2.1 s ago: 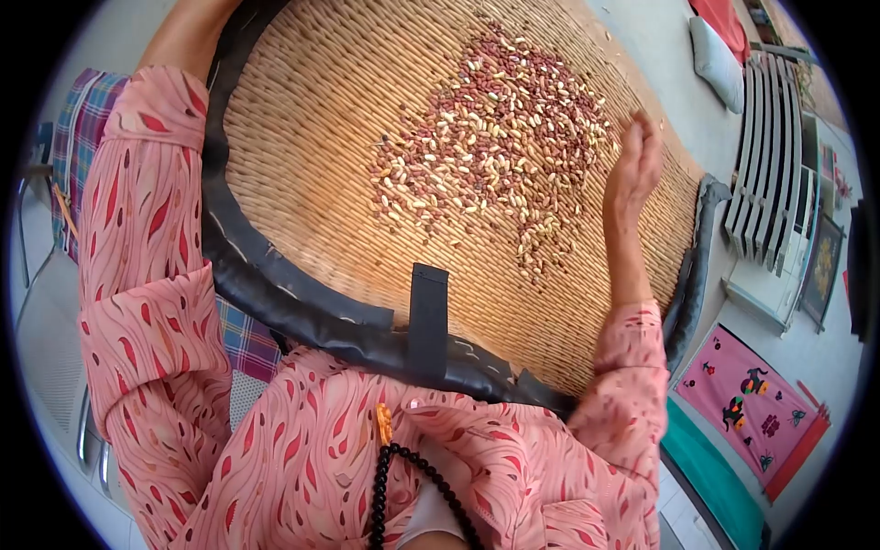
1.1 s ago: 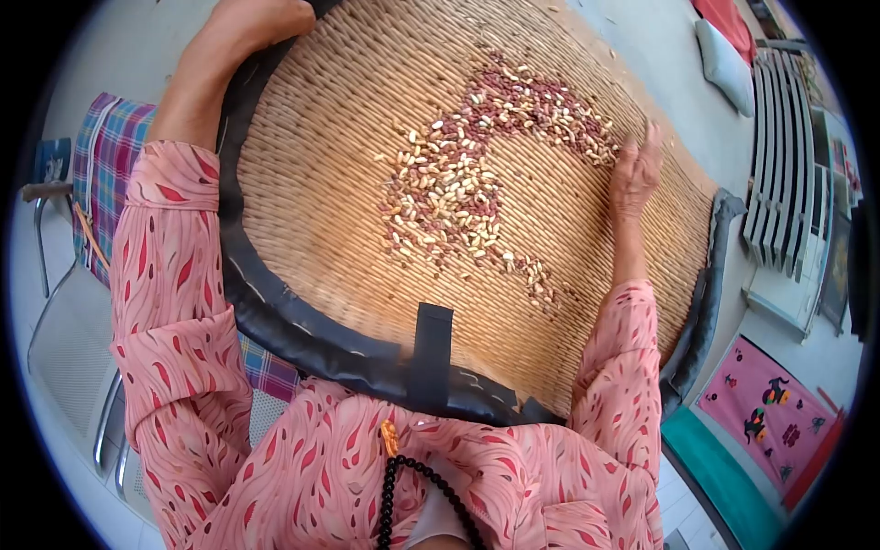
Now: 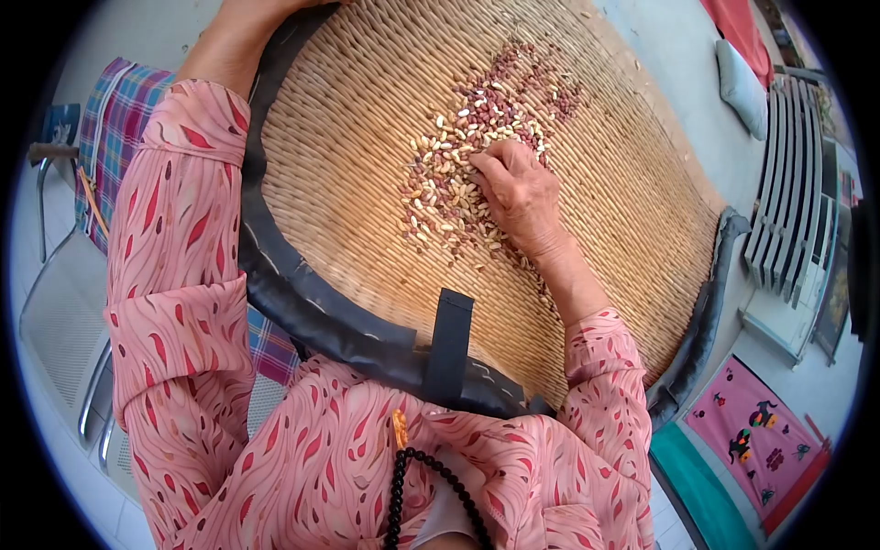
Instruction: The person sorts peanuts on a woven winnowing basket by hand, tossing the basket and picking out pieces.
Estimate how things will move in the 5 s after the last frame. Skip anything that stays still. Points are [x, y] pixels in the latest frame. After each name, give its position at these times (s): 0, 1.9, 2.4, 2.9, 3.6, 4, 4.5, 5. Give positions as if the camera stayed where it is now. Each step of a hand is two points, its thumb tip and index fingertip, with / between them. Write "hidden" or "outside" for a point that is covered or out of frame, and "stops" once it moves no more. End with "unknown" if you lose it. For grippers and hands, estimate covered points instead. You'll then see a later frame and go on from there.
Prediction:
woven winnowing basket with black rim: [488, 186] hidden [487, 181] [493, 186] [494, 185] [490, 185] [504, 194] [574, 209]
pile of red and pale peanuts: [470, 158] hidden [473, 155] [481, 161] [478, 160] [476, 161] [487, 161] [523, 168]

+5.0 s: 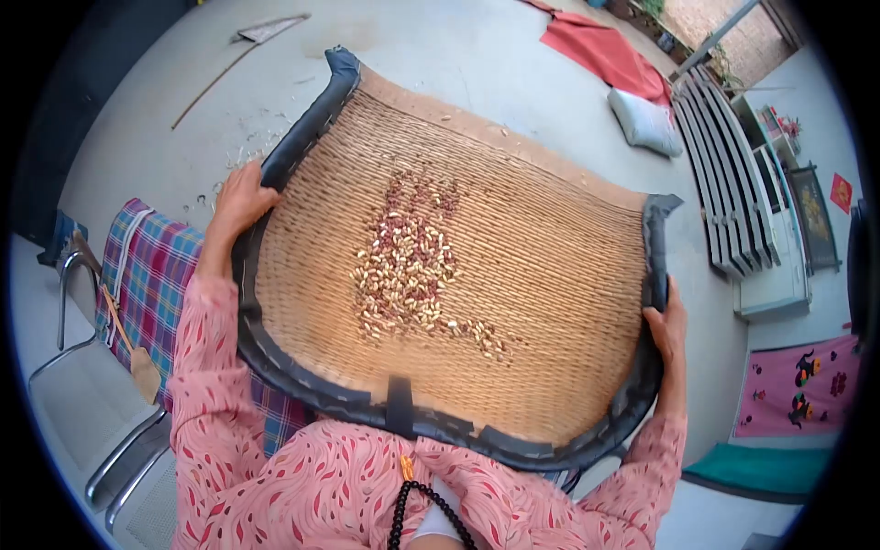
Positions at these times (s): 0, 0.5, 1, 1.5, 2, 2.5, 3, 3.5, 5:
woven winnowing basket with black rim: [451, 275] [422, 250] [409, 246] [410, 265] [412, 296] [392, 309] [362, 291] [374, 304] [407, 287]
pile of red and pale peanuts: [410, 261] [385, 248] [377, 262] [390, 277] [402, 294] [388, 310] [378, 293] [382, 297] [392, 304]
left hand: [271, 196]/[257, 181] [235, 210]/[218, 202] [222, 219]/[207, 212] [231, 245]/[220, 239] [266, 267]/[248, 257] [253, 271]/[242, 262] [259, 267]/[248, 252] [261, 267]/[251, 256] [251, 274]/[235, 255]
right hand: [652, 312]/[672, 278] [635, 262]/[650, 224] [609, 237]/[621, 198] [593, 251]/[603, 217] [562, 292]/[572, 264] [498, 268]/[496, 256] [375, 209]/[379, 210] [437, 213]/[445, 196] [587, 323]/[597, 310]

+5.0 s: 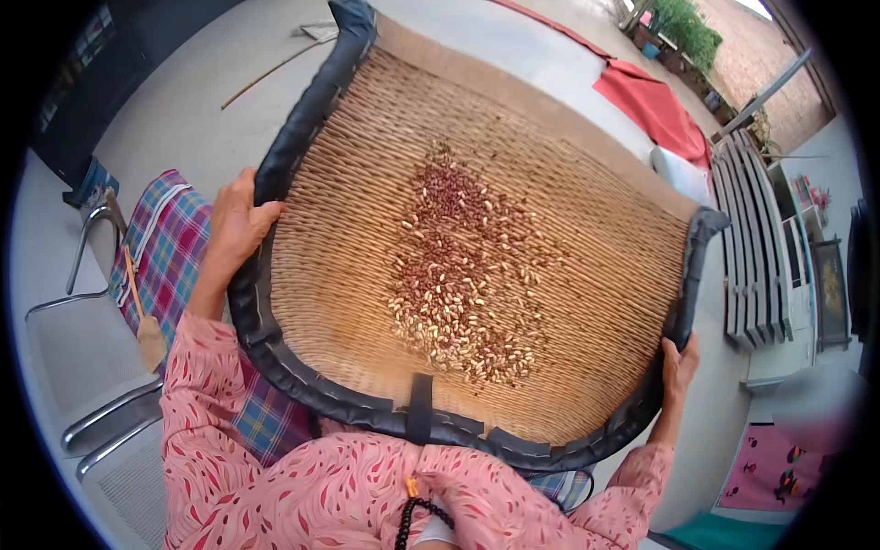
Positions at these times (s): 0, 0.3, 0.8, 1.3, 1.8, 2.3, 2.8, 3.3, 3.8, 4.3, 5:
woven winnowing basket with black rim: [474, 258] [463, 295] [477, 334] [460, 327] [450, 333] stops
pile of red and pale peanuts: [457, 272] [450, 329] [483, 376] [464, 371] stops
small handful of pale peanuts: hidden hidden hidden hidden hidden hidden hidden hidden [459, 318] [445, 338] [443, 344]
left hand: [276, 203]/[262, 180] [269, 186]/[265, 177] [286, 173]/[281, 164] [307, 160]/[290, 147] [455, 287]/[462, 286] [444, 292]/[452, 298] [440, 292]/[453, 310] [444, 292]/[458, 309] [443, 295]/[455, 312] [451, 302]/[463, 321] [461, 317]/[469, 333]
right hand: [672, 327]/[682, 314] [662, 340]/[672, 325] [650, 350]/[662, 346] [585, 316]/[578, 311] [518, 365]/[517, 364] [515, 354]/[510, 355] [480, 340]/[478, 340] [467, 358]/[471, 352] [470, 323]/[470, 311] [494, 403]/[494, 394] [500, 371]/[504, 371]

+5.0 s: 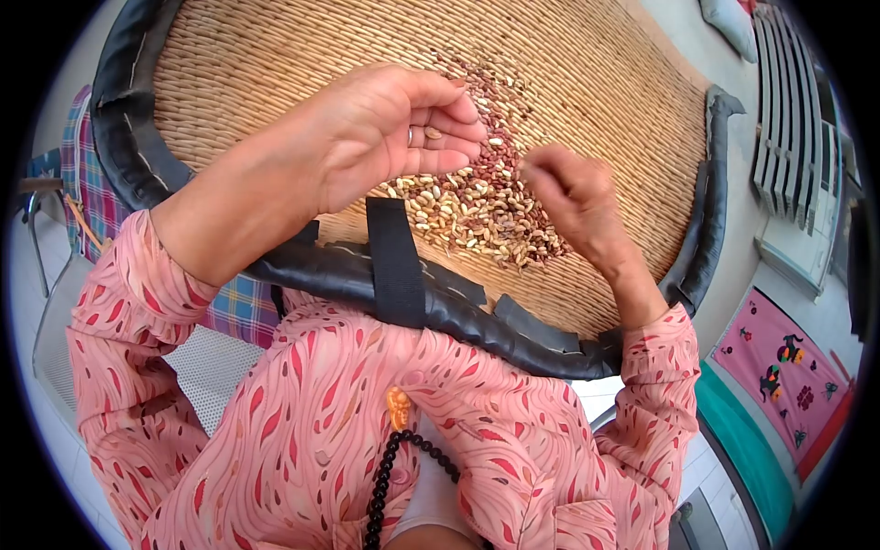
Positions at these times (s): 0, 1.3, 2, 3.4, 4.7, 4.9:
small handful of pale peanuts: [433, 133] [453, 144] [437, 96] [417, 81] [413, 75] [412, 86]
left hand: [465, 86]/[479, 115] [485, 97]/[495, 128] [447, 42]/[471, 72] [434, 26]/[463, 54] [427, 24]/[454, 49] [431, 34]/[455, 61]
right hand: [523, 177]/[529, 179] [540, 165]/[537, 162] [498, 126]/[498, 128] [500, 221]/[487, 213] [473, 149]/[478, 145] [494, 119]/[497, 120]

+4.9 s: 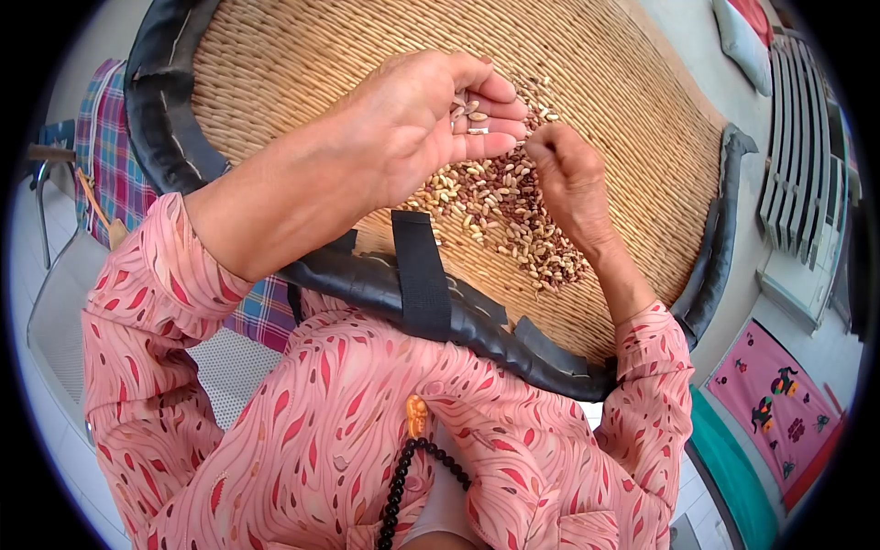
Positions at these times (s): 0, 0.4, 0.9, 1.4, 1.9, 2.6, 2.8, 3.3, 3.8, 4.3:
small handful of pale peanuts: [469, 111] [476, 122] [480, 113] [474, 108] [493, 134] [488, 142] [499, 153] [496, 114] [486, 112] [486, 111]
left hand: [494, 63]/[513, 93] [494, 76]/[511, 102] [497, 63]/[516, 93] [493, 59]/[512, 88] [516, 89]/[527, 119] [516, 99]/[525, 129] [523, 102]/[532, 138] [511, 61]/[528, 96] [501, 61]/[518, 91] [501, 62]/[518, 91]
right hand: [532, 149]/[534, 150] [536, 145]/[537, 142] [498, 203]/[499, 196] [533, 159]/[530, 155] [534, 185]/[536, 185] [562, 160]/[569, 165] [568, 185]/[581, 178] [535, 213]/[538, 200] [542, 155]/[540, 156] [534, 138]/[537, 138]

